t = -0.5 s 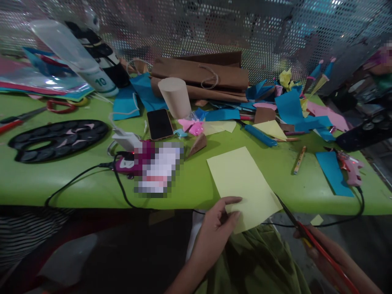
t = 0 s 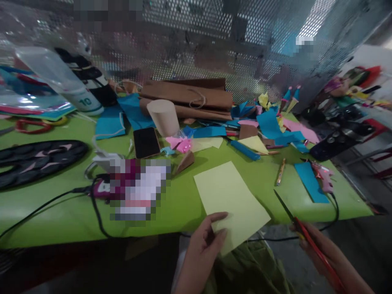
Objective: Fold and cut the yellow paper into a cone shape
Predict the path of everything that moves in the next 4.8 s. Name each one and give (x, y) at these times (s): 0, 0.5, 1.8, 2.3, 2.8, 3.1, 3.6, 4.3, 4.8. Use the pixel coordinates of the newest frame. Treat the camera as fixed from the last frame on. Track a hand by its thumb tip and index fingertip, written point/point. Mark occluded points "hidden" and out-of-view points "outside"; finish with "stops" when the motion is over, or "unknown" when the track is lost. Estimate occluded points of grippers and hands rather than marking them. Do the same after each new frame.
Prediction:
yellow paper sheet: (232, 204) (232, 203) (234, 190) (234, 189) (234, 188) (235, 187) (237, 188) (238, 187) (234, 187)
red and yellow scissors: (297, 210) (297, 183) (297, 180) stops
left hand: (226, 228)/(224, 217) (229, 261)/(225, 207) (226, 206)/(227, 212) (224, 194)/(223, 200) (224, 191)/(223, 197) stops

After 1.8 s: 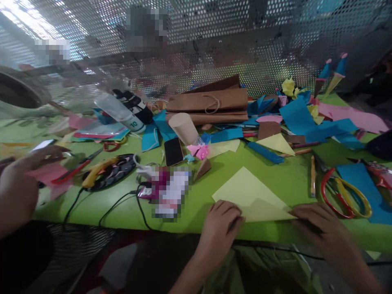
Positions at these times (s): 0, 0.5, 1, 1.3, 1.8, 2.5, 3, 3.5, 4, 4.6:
left hand: (241, 215)/(242, 222) (240, 201)/(240, 208) (240, 199)/(239, 205) (240, 197)/(240, 203) (240, 197)/(238, 204) (240, 197)/(237, 204) (239, 198)/(239, 204) (240, 198)/(240, 199) (261, 230)/(264, 205) (263, 243)/(259, 214)
right hand: (295, 219)/(289, 215) (296, 217)/(298, 219) (293, 216)/(297, 220) (292, 214)/(298, 220) (298, 214)/(299, 214) (299, 214)/(300, 216) (301, 219)/(285, 205) (302, 222)/(282, 208) (300, 220)/(283, 207) (267, 244)/(259, 219)

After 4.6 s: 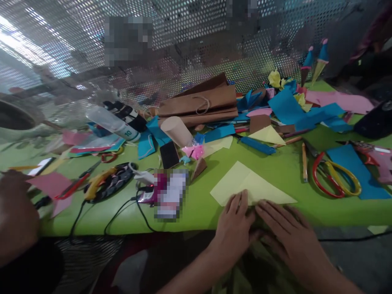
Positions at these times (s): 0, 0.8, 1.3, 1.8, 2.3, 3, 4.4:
yellow paper sheet: (248, 185) (242, 188) (247, 187) (247, 188) (245, 155) (248, 158) (229, 173)
left hand: (263, 231)/(257, 205) (220, 220)/(219, 200) (236, 200)/(222, 181) (229, 185)/(228, 163) (221, 148)/(221, 155) (219, 150)/(219, 157) (235, 169)/(234, 166)
right hand: (266, 231)/(256, 209) (284, 208)/(281, 195) (251, 184)/(248, 163) (247, 174)/(247, 165) (251, 147)/(252, 142) (251, 150)/(251, 144) unknown

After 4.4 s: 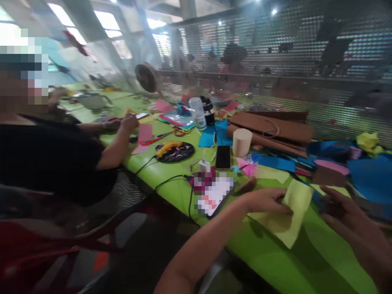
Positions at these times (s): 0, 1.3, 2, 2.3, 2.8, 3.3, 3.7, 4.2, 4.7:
yellow paper sheet: (288, 214) (304, 263) (305, 260) (301, 241) (303, 242) (303, 237) (304, 239) stops
left hand: (299, 216)/(295, 210) (264, 259)/(289, 257) (269, 253)/(286, 256) (279, 243)/(279, 250) (278, 237)/(277, 243) (292, 256)/(308, 252) outside/(322, 273) outside/(317, 273) (272, 261)/(280, 244)

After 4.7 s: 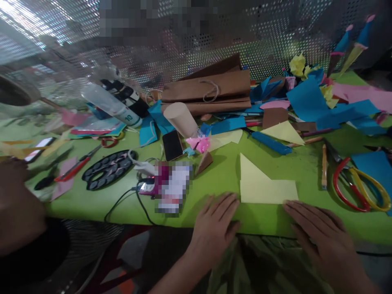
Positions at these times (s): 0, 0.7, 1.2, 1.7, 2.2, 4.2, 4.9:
yellow paper sheet: (262, 185) (272, 201) (274, 211) (272, 214) (265, 208) (249, 197) (250, 193)
blue utility knife: (271, 143) (271, 143) (271, 143) (271, 143) (271, 143) (329, 219) (326, 223)
left hand: (240, 217)/(243, 199) (248, 211)/(265, 210) (246, 222)/(265, 219) (245, 224)/(267, 216) (246, 220)/(264, 211) (241, 218)/(244, 219) (239, 203)/(256, 196)
right hand: (295, 225)/(284, 206) (310, 218)/(310, 198) (314, 224)/(304, 218) (313, 226)/(303, 219) (349, 221)/(342, 210) (348, 231)/(326, 207) (350, 235)/(325, 213)

